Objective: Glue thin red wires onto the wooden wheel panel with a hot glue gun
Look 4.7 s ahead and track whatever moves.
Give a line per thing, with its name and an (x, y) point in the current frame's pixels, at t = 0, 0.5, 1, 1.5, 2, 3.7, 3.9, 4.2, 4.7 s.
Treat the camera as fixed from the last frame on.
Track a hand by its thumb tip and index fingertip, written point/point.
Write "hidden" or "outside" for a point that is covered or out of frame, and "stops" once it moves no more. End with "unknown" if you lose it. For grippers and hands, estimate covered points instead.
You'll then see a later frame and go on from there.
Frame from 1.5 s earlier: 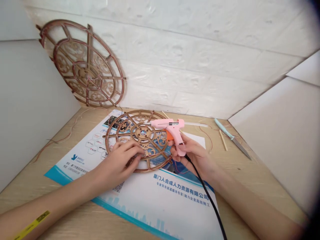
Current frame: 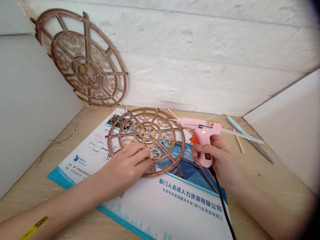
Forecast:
pink hot glue gun: (202, 132) (203, 133) (202, 134) (201, 134) (196, 134) (205, 133) (207, 133) (224, 129) (222, 129)
wooden wheel panel: (146, 137) (146, 137) (147, 136) (146, 135) (147, 136) hidden (147, 130) (155, 123) (159, 128)
thin red wire: (173, 161) (176, 163) (176, 163) (178, 162) (176, 159) hidden (186, 162) (193, 162) (190, 169)
left hand: (149, 164)/(152, 165) (147, 162)/(151, 162) (145, 159)/(150, 162) (155, 165)/(154, 169) (157, 168)/(155, 166) unknown
right hand: (193, 144)/(199, 139) (193, 146)/(198, 141) (192, 148)/(197, 142) (190, 148)/(195, 141) (188, 149)/(189, 137) (194, 141)/(196, 132) (199, 140)/(198, 131) (209, 137)/(212, 125) (210, 140)/(215, 124)

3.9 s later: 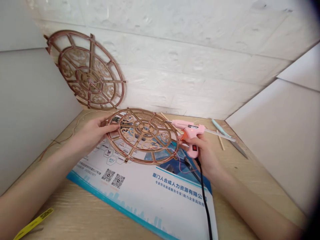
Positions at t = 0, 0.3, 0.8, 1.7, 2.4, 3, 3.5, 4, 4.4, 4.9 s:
pink hot glue gun: (191, 132) (202, 128) (201, 128) (195, 129) (186, 133) (188, 133) (222, 126) (224, 122) (226, 120) (205, 128)
wooden wheel panel: (142, 131) (149, 125) (153, 129) (151, 137) (148, 139) (149, 138) (172, 106) (177, 106) (181, 106) (162, 121)
thin red wire: (176, 159) (180, 157) (178, 163) (176, 163) (171, 167) (171, 169) (179, 158) (182, 159) (184, 160) (175, 168)
right hand: (184, 138)/(185, 131) (191, 135)/(195, 125) (192, 136)/(197, 124) (187, 138)/(186, 127) (179, 141)/(181, 129) (182, 141)/(183, 130) (195, 138)/(210, 122) unknown

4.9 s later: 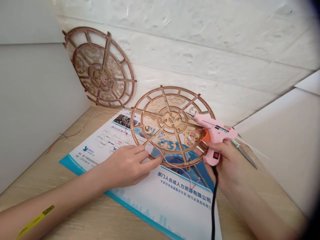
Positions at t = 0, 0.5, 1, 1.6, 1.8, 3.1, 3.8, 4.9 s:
pink hot glue gun: (216, 133) (215, 134) (213, 134) (205, 138) (197, 138) (207, 146) stops
wooden wheel panel: (173, 123) (169, 127) (169, 127) (161, 134) (159, 139) (154, 137) (153, 144) (157, 141)
thin red wire: (184, 172) (182, 173) (182, 173) (181, 180) (179, 179) (172, 166) (171, 160) (165, 161)
left hand: (147, 162)/(162, 157) (147, 168)/(158, 166) (152, 164)/(155, 163) (154, 169)/(155, 155) (152, 170)/(155, 164) (147, 167)/(146, 158) (146, 174)/(147, 177) (150, 170)/(150, 168)
right hand: (203, 140)/(208, 125) (201, 143)/(208, 127) (203, 144)/(209, 126) (197, 145)/(198, 129) (191, 145)/(191, 133) (203, 148)/(210, 159) (180, 156)/(176, 160) (172, 155)/(171, 160)

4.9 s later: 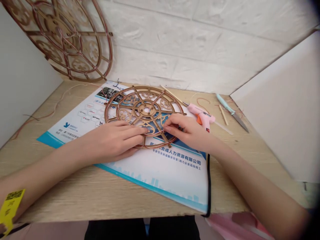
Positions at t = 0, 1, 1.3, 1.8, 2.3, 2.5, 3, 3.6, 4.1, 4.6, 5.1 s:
left hand: (141, 143)/(142, 142) (135, 142)/(151, 137) (134, 141)/(151, 138) (134, 141)/(151, 141) (135, 141)/(149, 142) (135, 141)/(149, 143) (135, 142)/(150, 142) (135, 140)/(153, 140) (136, 142)/(153, 142) stops
right hand: (165, 127)/(164, 132) (162, 129)/(163, 132) (162, 129)/(164, 132) (168, 130)/(169, 137) (164, 129)/(165, 136) (164, 128)/(166, 138) (166, 126)/(163, 135) (164, 129)/(166, 136) (165, 128)/(170, 137) stops

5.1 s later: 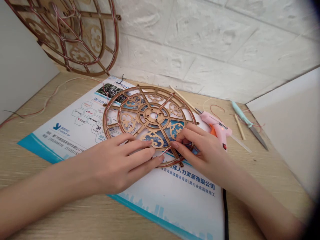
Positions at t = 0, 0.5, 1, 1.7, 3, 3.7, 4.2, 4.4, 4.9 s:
thin red wire: (167, 149) (168, 151) (169, 151) (168, 152) (168, 150) (172, 146) (176, 143) (177, 145) (178, 146)
left hand: (143, 162)/(161, 158) (143, 164)/(161, 160) (145, 167)/(161, 162) (143, 167)/(157, 163) (153, 161)/(161, 157) (150, 157)/(166, 147) stops
right hand: (174, 141)/(180, 151) (174, 141)/(178, 152) (175, 142)/(180, 153) (175, 142)/(182, 154) (175, 142)/(180, 151) (172, 141)/(177, 147) (179, 132)/(180, 137) (182, 137)/(181, 139) (183, 137)/(175, 128)

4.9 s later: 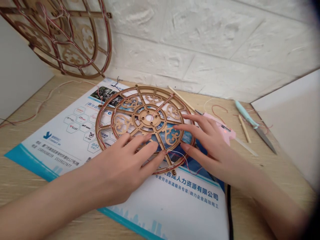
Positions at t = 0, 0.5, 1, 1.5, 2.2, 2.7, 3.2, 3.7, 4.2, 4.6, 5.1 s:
wooden wheel panel: (147, 123) (147, 123) (147, 123) (147, 124) (146, 124) (145, 125) (142, 126) (141, 126) (144, 127) (144, 126) (138, 126)
thin red wire: (177, 153) (175, 152) (177, 152) (178, 153) (168, 151) (166, 153) (165, 153) (163, 155) (166, 157) (168, 156) (172, 154)
left hand: (147, 164)/(163, 153) (146, 165)/(164, 152) (145, 165)/(164, 153) (144, 164)/(164, 152) (141, 165)/(153, 159) (143, 172)/(159, 163) (149, 174)/(156, 166) (141, 173)/(158, 159) (136, 173)/(156, 165) (131, 171)/(156, 165) (132, 177)/(157, 161)
right hand: (183, 143)/(174, 133) (178, 150)/(176, 148) (190, 142)/(192, 135) (187, 135)/(195, 127) (172, 143)/(188, 123) (170, 147)/(184, 126) (168, 148)/(182, 125) (165, 147)/(184, 125) (171, 148)/(190, 126) (173, 148)/(189, 130) (173, 139)/(186, 127)

